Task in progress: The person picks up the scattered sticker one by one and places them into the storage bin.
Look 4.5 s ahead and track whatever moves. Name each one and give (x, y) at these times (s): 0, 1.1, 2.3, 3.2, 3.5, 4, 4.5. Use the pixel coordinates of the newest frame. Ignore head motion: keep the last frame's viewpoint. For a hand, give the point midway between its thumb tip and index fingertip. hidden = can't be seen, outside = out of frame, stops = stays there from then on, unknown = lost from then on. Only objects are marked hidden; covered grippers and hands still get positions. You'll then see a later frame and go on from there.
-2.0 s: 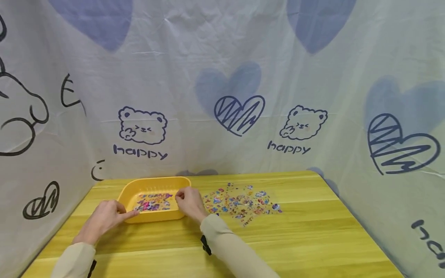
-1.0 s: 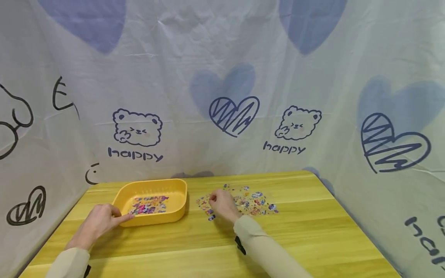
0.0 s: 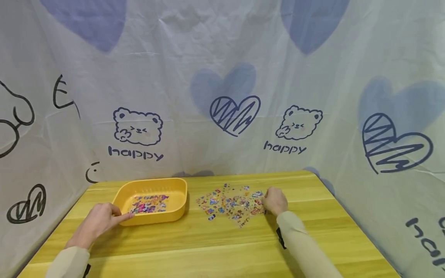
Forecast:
clear sticker sheet with blue and pink designs: (258, 203) (259, 203) (260, 202) (265, 200) (266, 198) (271, 198) (275, 194)
right hand: (261, 199) (265, 205) (266, 205) (277, 195) (278, 193) (282, 190) (284, 190)

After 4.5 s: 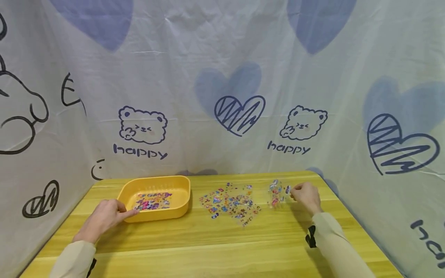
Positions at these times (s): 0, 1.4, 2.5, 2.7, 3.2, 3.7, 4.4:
clear sticker sheet with blue and pink designs: (278, 194) (224, 183) (172, 190) (170, 193) (165, 200) (159, 202) (159, 202)
right hand: (287, 190) (235, 184) (188, 191) (184, 191) (178, 195) (184, 193) (192, 197)

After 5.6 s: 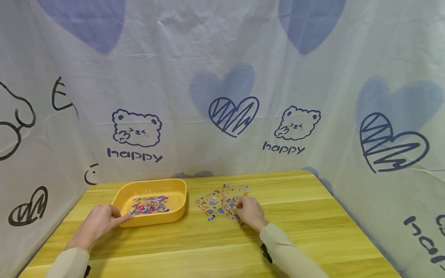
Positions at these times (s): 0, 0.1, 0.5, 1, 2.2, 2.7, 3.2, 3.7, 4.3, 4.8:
clear sticker sheet with small brown designs: (237, 214) (237, 214) (237, 214) (239, 211) (258, 208) (269, 190) (254, 189) (233, 185) (212, 185) (193, 186)
right hand: (233, 205) (239, 206) (253, 209) (248, 210) (272, 199) (284, 187) (267, 186) (248, 186) (224, 188) (206, 189)

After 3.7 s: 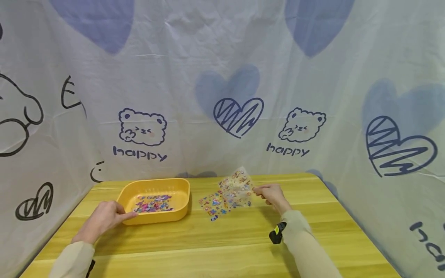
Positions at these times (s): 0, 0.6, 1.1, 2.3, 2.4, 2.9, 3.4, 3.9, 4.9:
clear sticker sheet with small brown designs: (236, 186) (215, 185) (196, 185) (164, 201) (163, 201) (159, 203) stops
right hand: (251, 187) (227, 188) (210, 189) (178, 197) (180, 196) (187, 194) (196, 197) (218, 201) (244, 200)

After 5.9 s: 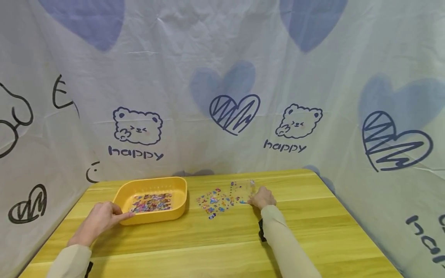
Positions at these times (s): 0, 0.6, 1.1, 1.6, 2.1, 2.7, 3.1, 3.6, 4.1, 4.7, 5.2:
clear sticker sheet with sparse designs: (242, 192) (244, 189) (235, 183) (225, 179) (211, 179) (202, 180) (193, 180) (178, 180) (166, 186) (162, 196) (159, 201)
right hand: (249, 196) (250, 196) (247, 186) (240, 182) (228, 181) (219, 182) (211, 182) (198, 183) (184, 189) (176, 191) (175, 196)

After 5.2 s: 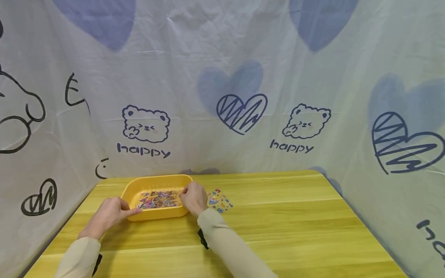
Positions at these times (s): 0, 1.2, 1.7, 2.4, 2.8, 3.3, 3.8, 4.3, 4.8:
clear sticker sheet with multicolor designs: (218, 202) (218, 202) (218, 202) (218, 202) (215, 205) (216, 204) (215, 205) (216, 204) (221, 192)
right hand: (182, 193) (206, 195) (220, 198) (225, 201) (225, 202) (225, 203) (228, 201) (230, 194) (234, 187)

